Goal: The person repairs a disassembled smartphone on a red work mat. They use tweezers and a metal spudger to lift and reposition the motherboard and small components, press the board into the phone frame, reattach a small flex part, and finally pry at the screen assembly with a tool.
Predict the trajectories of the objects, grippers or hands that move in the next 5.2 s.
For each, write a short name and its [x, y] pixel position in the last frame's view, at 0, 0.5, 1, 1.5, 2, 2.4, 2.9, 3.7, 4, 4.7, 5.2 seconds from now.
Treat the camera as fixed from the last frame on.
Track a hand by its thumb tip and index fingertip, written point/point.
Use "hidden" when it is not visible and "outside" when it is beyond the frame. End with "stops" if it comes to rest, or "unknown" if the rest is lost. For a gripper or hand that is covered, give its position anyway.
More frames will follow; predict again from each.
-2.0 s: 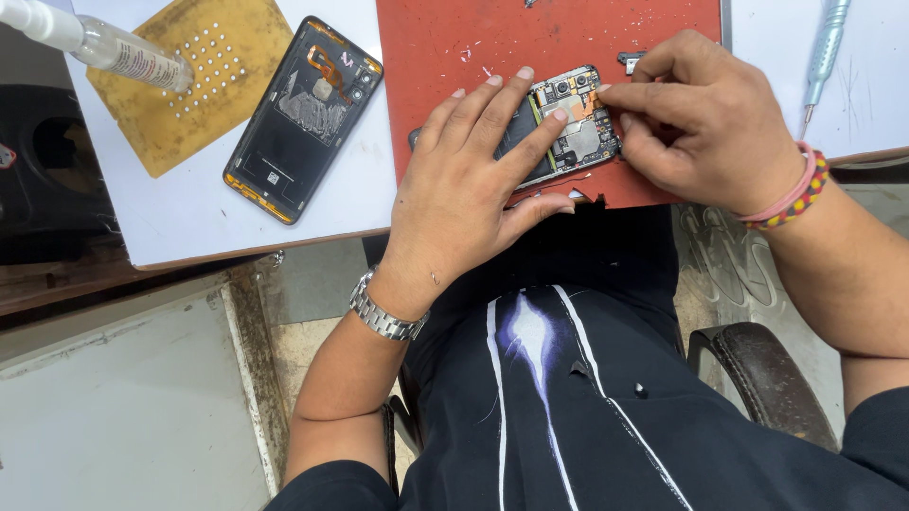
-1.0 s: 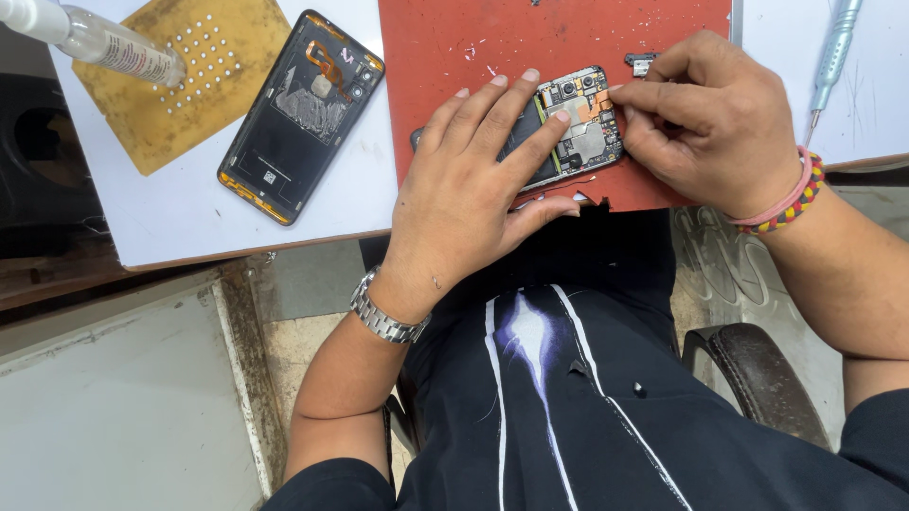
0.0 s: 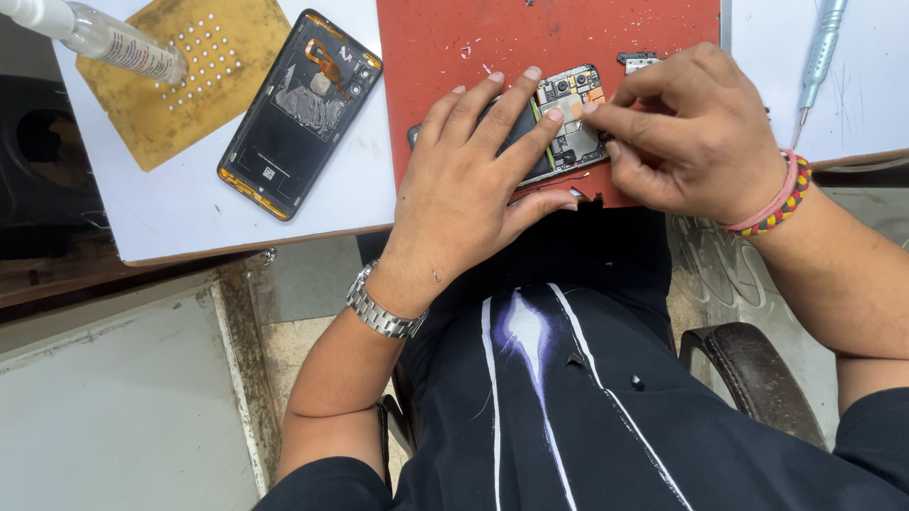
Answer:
small black and silver bracket: [641, 61] [641, 61] [641, 61] [641, 61] [641, 61] [641, 61] [641, 61] [641, 61] [641, 61] [631, 61] [641, 86]
left hand: [573, 207]/[555, 110] [566, 202]/[554, 98] [478, 221]/[439, 140] [528, 225]/[504, 138] [578, 215]/[551, 104] [577, 217]/[551, 106] [576, 219]/[550, 104] [576, 219]/[550, 104] [581, 219]/[546, 108] [582, 211]/[542, 106] [579, 210]/[542, 107]
right hand: [620, 140]/[596, 116] [617, 143]/[585, 120] [606, 140]/[575, 122] [616, 125]/[603, 81] [600, 149]/[599, 125] [596, 150]/[601, 113] [592, 141]/[611, 111] [592, 149]/[601, 103] [666, 83]/[687, 32] [635, 73]/[640, 45] [642, 72]/[640, 64]

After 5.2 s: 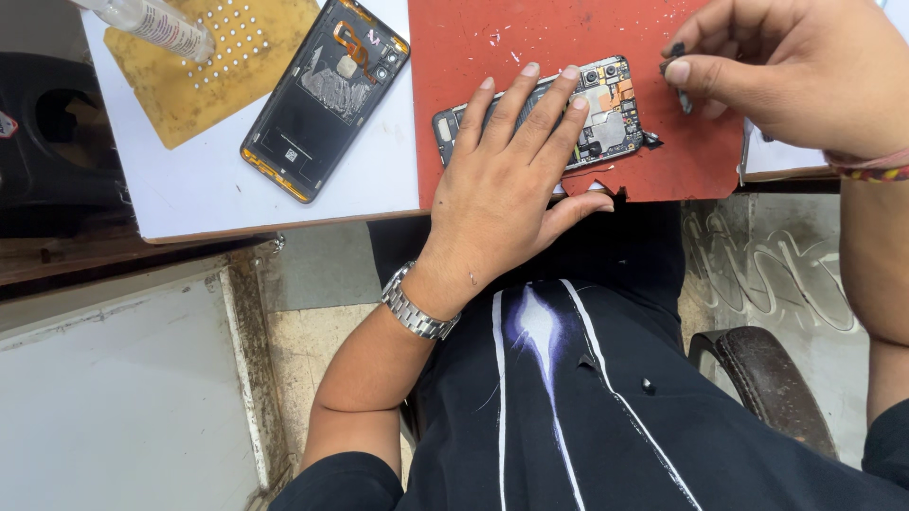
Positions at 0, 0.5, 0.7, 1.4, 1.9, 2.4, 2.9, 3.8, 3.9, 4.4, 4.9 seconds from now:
small black and silver bracket: [679, 80] [634, 94] [641, 94] [672, 63] [634, 128] [632, 108] [630, 111] [626, 119] [627, 121] [626, 117] hidden
left hand: [607, 205]/[575, 99] [608, 205]/[577, 97] [607, 205]/[576, 98] [604, 205]/[576, 98] [605, 204]/[579, 96] [607, 204]/[577, 97] [607, 204]/[580, 95] [602, 205]/[576, 98] [604, 205]/[577, 99] [605, 207]/[579, 100] [625, 201]/[628, 110]
right hand: [680, 66]/[677, 57] [644, 68]/[635, 53] [656, 70]/[641, 53] [696, 60]/[693, 35] [657, 101]/[640, 94] [648, 74]/[637, 67] [631, 78]/[631, 67] [619, 90]/[633, 82] [618, 91]/[632, 87] [638, 140]/[619, 94] [644, 141]/[630, 84]

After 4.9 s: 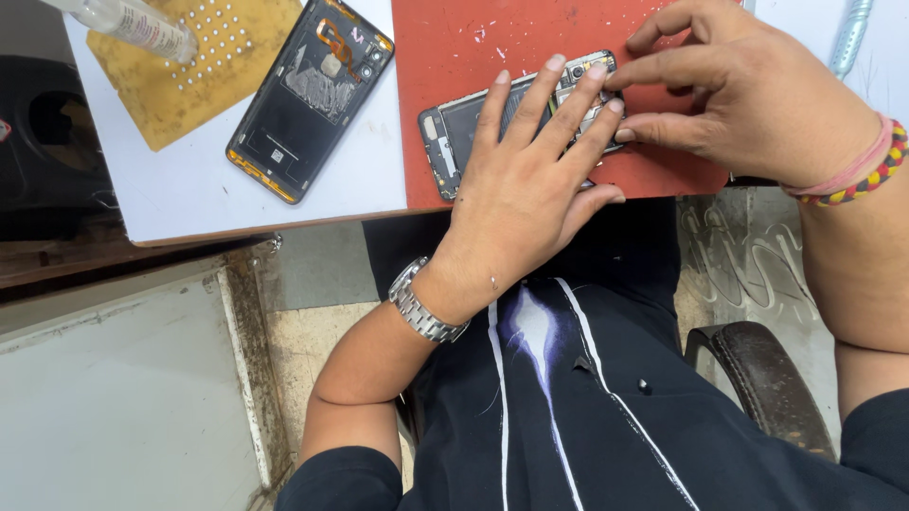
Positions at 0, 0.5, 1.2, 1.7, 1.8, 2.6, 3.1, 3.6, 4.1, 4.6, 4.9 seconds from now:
light blue precision screwdriver: [851, 37] [851, 37] [851, 37] [851, 37] [851, 37] [851, 37] [851, 37] [855, 41] [872, 97] [822, 112] [761, 135]
left hand: [616, 197]/[617, 103] [629, 223]/[613, 103] [610, 211]/[614, 105] [609, 209]/[612, 108] [609, 212]/[614, 107] [528, 238]/[509, 145] [513, 239]/[490, 152] [520, 228]/[495, 148] [518, 222]/[497, 146] [551, 212]/[509, 117] [547, 228]/[512, 125]
right hand: [634, 135]/[619, 77] [634, 132]/[625, 73] [654, 145]/[636, 124] [647, 160]/[622, 138] [654, 164]/[625, 139] [653, 159]/[626, 135] [746, 117]/[737, 95] [833, 81]/[855, 53] [880, 62]/[848, 71] [834, 112]/[830, 116] [775, 120]/[771, 122]

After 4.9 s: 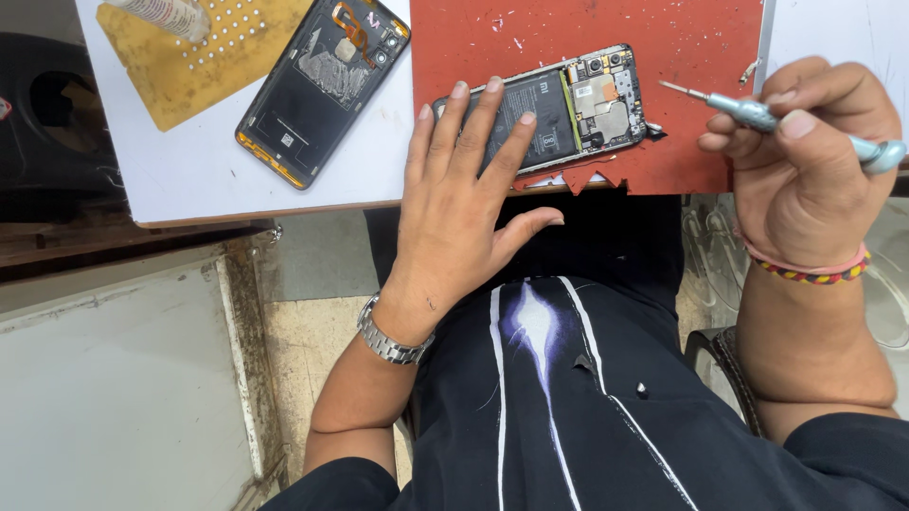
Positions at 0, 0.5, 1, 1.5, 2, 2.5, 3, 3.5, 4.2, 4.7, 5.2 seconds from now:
black phone back cover with orange flex cable: [322, 87] [322, 87] [322, 87] [322, 87] [322, 87] [322, 87] [322, 87] [322, 87] [322, 87] [322, 87] [330, 60]
light blue precision screwdriver: [795, 125] [791, 87] [776, 110] [616, 138] [625, 145] [633, 139] [640, 131] outside [776, 5] [819, 7] [677, 99]
left hand: [558, 221]/[528, 115] [574, 204]/[546, 96] [594, 208]/[576, 70] [598, 208]/[574, 71] [593, 212]/[577, 77] [579, 208]/[579, 70] [576, 176]/[572, 72] [582, 171]/[575, 70] [586, 181]/[575, 68] [602, 205]/[576, 70] [362, 107]/[262, 24]
right hand: [793, 119]/[788, 121] [777, 94]/[792, 91] [771, 109]/[738, 102] [621, 159]/[607, 108] [612, 165]/[597, 102] [607, 165]/[591, 103] [609, 163]/[588, 102] outside/[772, 27] [716, 63]/[729, 40] [734, 50]/[764, 31] [585, 149]/[589, 111]

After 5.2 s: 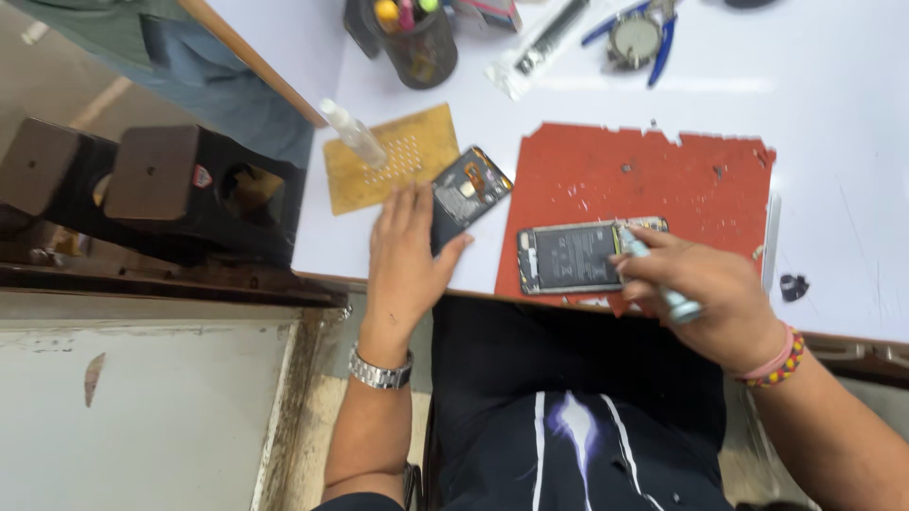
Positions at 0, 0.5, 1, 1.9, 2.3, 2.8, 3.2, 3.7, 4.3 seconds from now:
opened smartphone body with battery and motherboard: [592, 255] [596, 256] [609, 265] [691, 203] stops
black phone back cover with orange flex cable: [452, 203] [449, 209] [463, 225] [553, 277] [551, 266] [548, 261] [548, 260] [545, 259] [548, 266]
light blue precision screwdriver: [653, 273] [602, 241] [617, 237] [749, 219] [638, 305] [601, 321] [601, 315] [595, 313] [855, 215]
left hand: [468, 236]/[421, 179] [467, 240]/[421, 173] [476, 265]/[427, 192] [550, 325]/[542, 247] [556, 315]/[539, 231] [554, 306]/[534, 225] [553, 306]/[531, 227] [552, 306]/[531, 225] [551, 310]/[536, 254]
right hand: [625, 294]/[629, 269] [582, 307]/[591, 250] [598, 306]/[606, 243] [682, 254]/[733, 226] [610, 306]/[617, 291] [578, 324]/[583, 311] [579, 315]/[584, 305] [576, 313]/[579, 302] [831, 223]/[857, 201]

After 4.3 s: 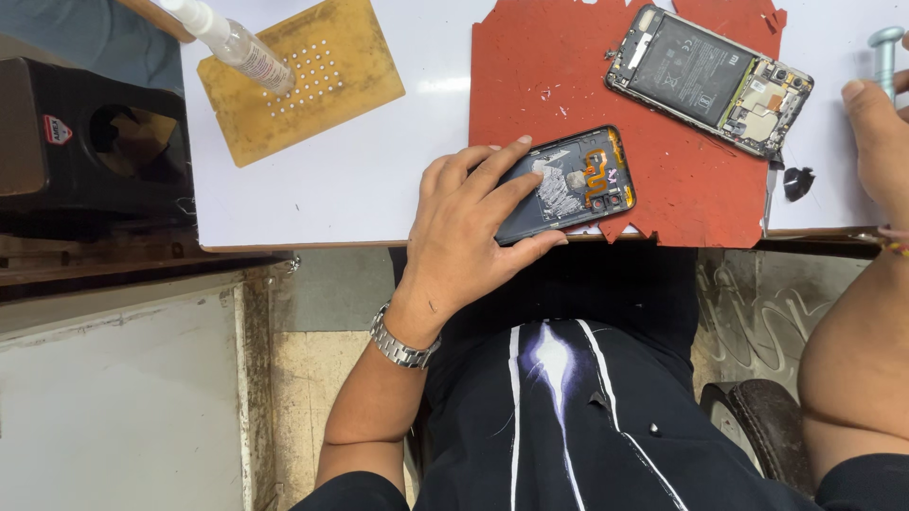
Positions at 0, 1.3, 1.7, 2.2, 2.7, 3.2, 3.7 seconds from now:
black phone back cover with orange flex cable: [550, 189] [574, 193] [570, 192] [568, 192] [567, 189] stops
light blue precision screwdriver: [885, 78] [819, 85] stops
flat metal spudger: [770, 192] [827, 203] [761, 356] [611, 384] [675, 264] [626, 252] [623, 252]
left hand: [559, 244]/[534, 176] [580, 249]/[558, 172] [579, 247]/[554, 162] [576, 246]/[552, 161] [577, 247]/[548, 138] stops
right hand: [854, 92]/[885, 60] [806, 263]/[829, 254] [786, 292]/[812, 261] [637, 381]/[609, 369] [632, 250]/[647, 246] [601, 244]/[614, 246] [595, 243]/[610, 244]

